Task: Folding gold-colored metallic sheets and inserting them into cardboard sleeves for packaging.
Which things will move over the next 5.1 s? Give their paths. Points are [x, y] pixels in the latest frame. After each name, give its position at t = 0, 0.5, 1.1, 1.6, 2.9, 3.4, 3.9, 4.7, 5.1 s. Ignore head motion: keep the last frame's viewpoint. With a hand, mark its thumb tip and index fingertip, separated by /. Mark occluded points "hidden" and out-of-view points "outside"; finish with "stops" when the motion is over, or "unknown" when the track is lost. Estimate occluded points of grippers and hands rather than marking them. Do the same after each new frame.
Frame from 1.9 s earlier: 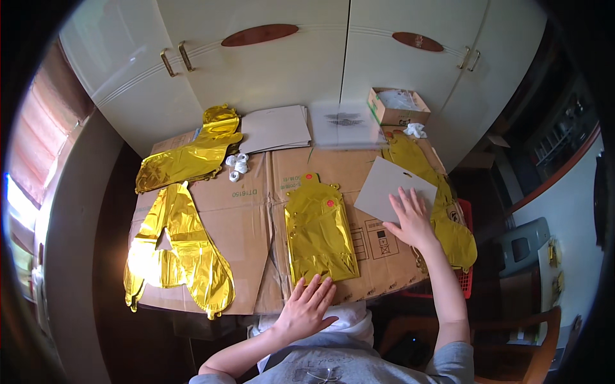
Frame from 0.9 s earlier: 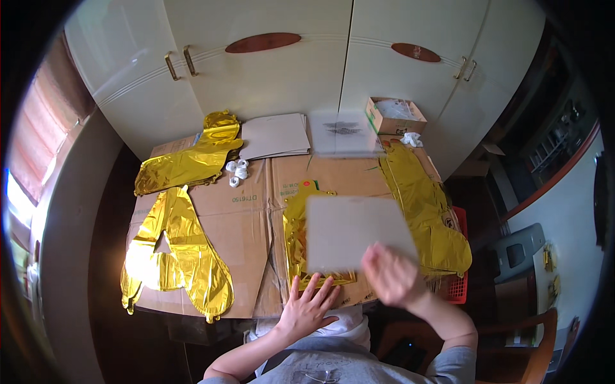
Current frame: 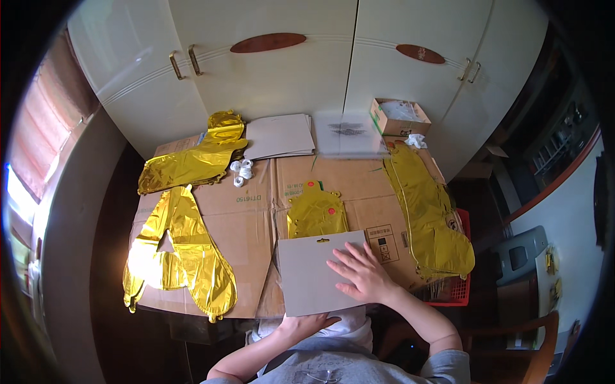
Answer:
gold foil balloon: [317, 217] [317, 217] [314, 213] [314, 212] [314, 211] [315, 217] [317, 238] [318, 221] [318, 257]
left hand: [339, 318]/[331, 292] [332, 330]/[334, 312] [338, 301]/[334, 267] unknown
right hand: [337, 288]/[329, 264] [332, 286]/[326, 261] [331, 236]/[335, 213] [330, 214]/[341, 192] [333, 221]/[339, 216] [335, 224]/[337, 220] [341, 235]/[341, 228] [337, 232]/[334, 223] [345, 259]/[334, 253]

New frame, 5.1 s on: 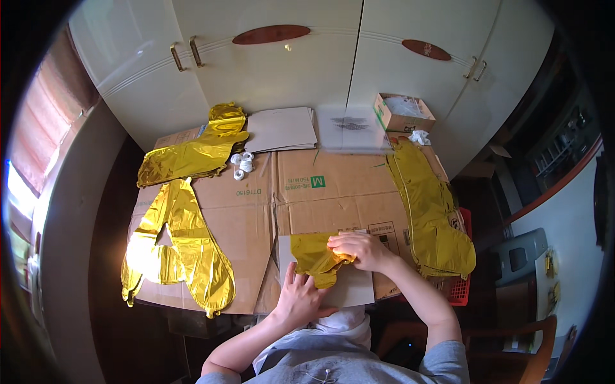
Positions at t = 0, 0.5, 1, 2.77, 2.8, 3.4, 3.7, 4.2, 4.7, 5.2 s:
grey cardboard backing card: [325, 270] [325, 270] [325, 268] [326, 272] [325, 272] [322, 272] [324, 273] [440, 242] [411, 232] [411, 232]
gold foil balloon: [318, 253] [320, 255] [318, 256] [326, 257] [326, 258] [325, 267] [328, 266] [327, 268] [326, 268] [321, 269]
left hand: [333, 309]/[334, 278] [333, 309]/[325, 285] [328, 311]/[314, 294] [305, 256]/[305, 225] [311, 256]/[314, 226] [335, 258]/[350, 239] [336, 261]/[350, 240] [336, 262]/[351, 242] [332, 256]/[351, 240] [333, 254]/[347, 236]
right hand: [345, 256]/[334, 250] [346, 267]/[334, 260] [339, 310]/[328, 265] [335, 277]/[350, 234] [335, 277]/[349, 233] [348, 310]/[348, 278] [356, 301]/[351, 294] [469, 270]/[466, 267] [373, 282]/[380, 267] [326, 278]/[332, 258]

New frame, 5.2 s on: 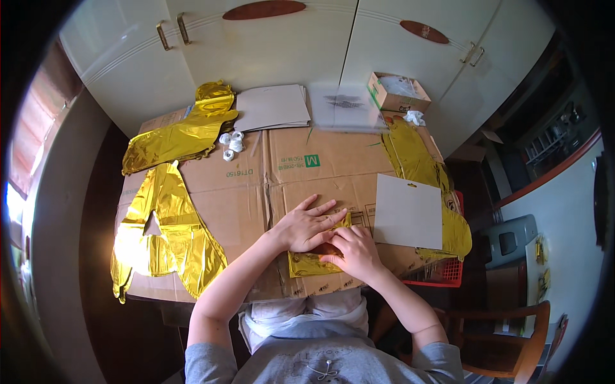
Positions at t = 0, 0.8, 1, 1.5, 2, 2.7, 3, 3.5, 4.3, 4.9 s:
grey cardboard backing card: [408, 212] [408, 212] [408, 212] [408, 212] [408, 212] [381, 229] [342, 253] stops
gold foil balloon: [317, 252] [317, 247] [316, 249] [318, 250] [326, 274] [406, 228] [362, 224] [334, 245] [326, 257] [321, 258]
left hand: [330, 235]/[343, 216] [332, 227]/[344, 210] [331, 234]/[345, 213] [331, 241]/[349, 225] [334, 268]/[349, 248] [341, 276]/[352, 251] [295, 283]/[298, 259] [310, 260]/[314, 247] [313, 242]/[317, 245] [320, 316]/[319, 308]
right hand: [323, 261]/[329, 240] [328, 257]/[325, 251] [325, 262]/[323, 254] [317, 280]/[320, 257] [330, 296]/[325, 281] [416, 233]/[414, 227] [376, 229]/[371, 223] [343, 259]/[339, 247] [330, 272]/[334, 245] [324, 279]/[328, 243]

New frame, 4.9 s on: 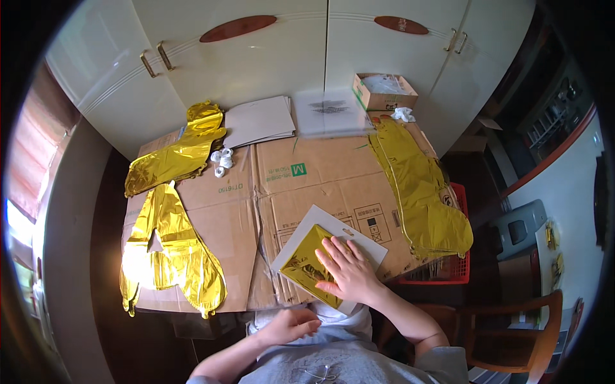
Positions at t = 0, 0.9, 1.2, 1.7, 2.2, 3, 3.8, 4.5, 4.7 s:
grey cardboard backing card: [329, 259] [319, 275] [307, 276] [289, 273] [285, 275] [267, 275] [249, 270] [281, 275] [280, 275]
gold foil balloon: [315, 264] [319, 282] [306, 285] [288, 281] [285, 282] [268, 282] [256, 280] [286, 281] [285, 280]
clear printed plastic bag: [329, 112] [329, 112] [333, 115] [331, 115] [332, 114] [311, 191] [321, 206] [310, 215] [300, 225]
left hand: [317, 321]/[317, 314] [314, 308]/[324, 307] [300, 313]/[308, 310] [285, 310]/[292, 307] [281, 310]/[288, 306] [270, 306]/[276, 310] [266, 306]/[275, 303] [289, 306]/[298, 302] [289, 305]/[299, 302]
right hand: [319, 284]/[321, 249] [323, 228]/[317, 203] [343, 139]/[340, 132] [343, 143]/[343, 142] [341, 135]/[343, 135] [323, 237]/[331, 226] [303, 226]/[305, 226] [293, 241]/[293, 240] [290, 252]/[290, 250]

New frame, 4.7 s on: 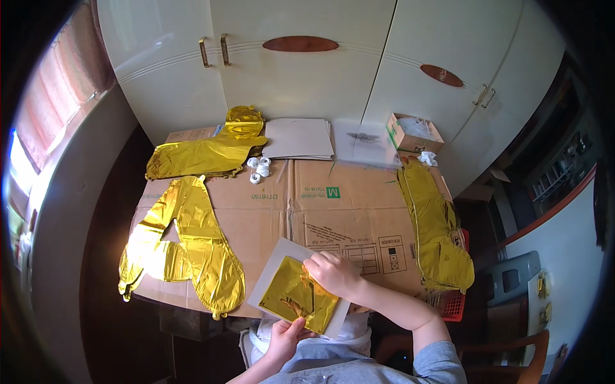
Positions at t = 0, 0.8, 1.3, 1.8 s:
clear printed plastic bag: [329, 244] [320, 260] [310, 272] [301, 281]
left hand: [300, 319]/[309, 317] [305, 312]/[314, 312] [302, 316]/[310, 319] [290, 327]/[291, 327]
right hand: [312, 268]/[312, 266] [320, 286]/[322, 285] [310, 305]/[312, 304] [302, 316]/[304, 315]

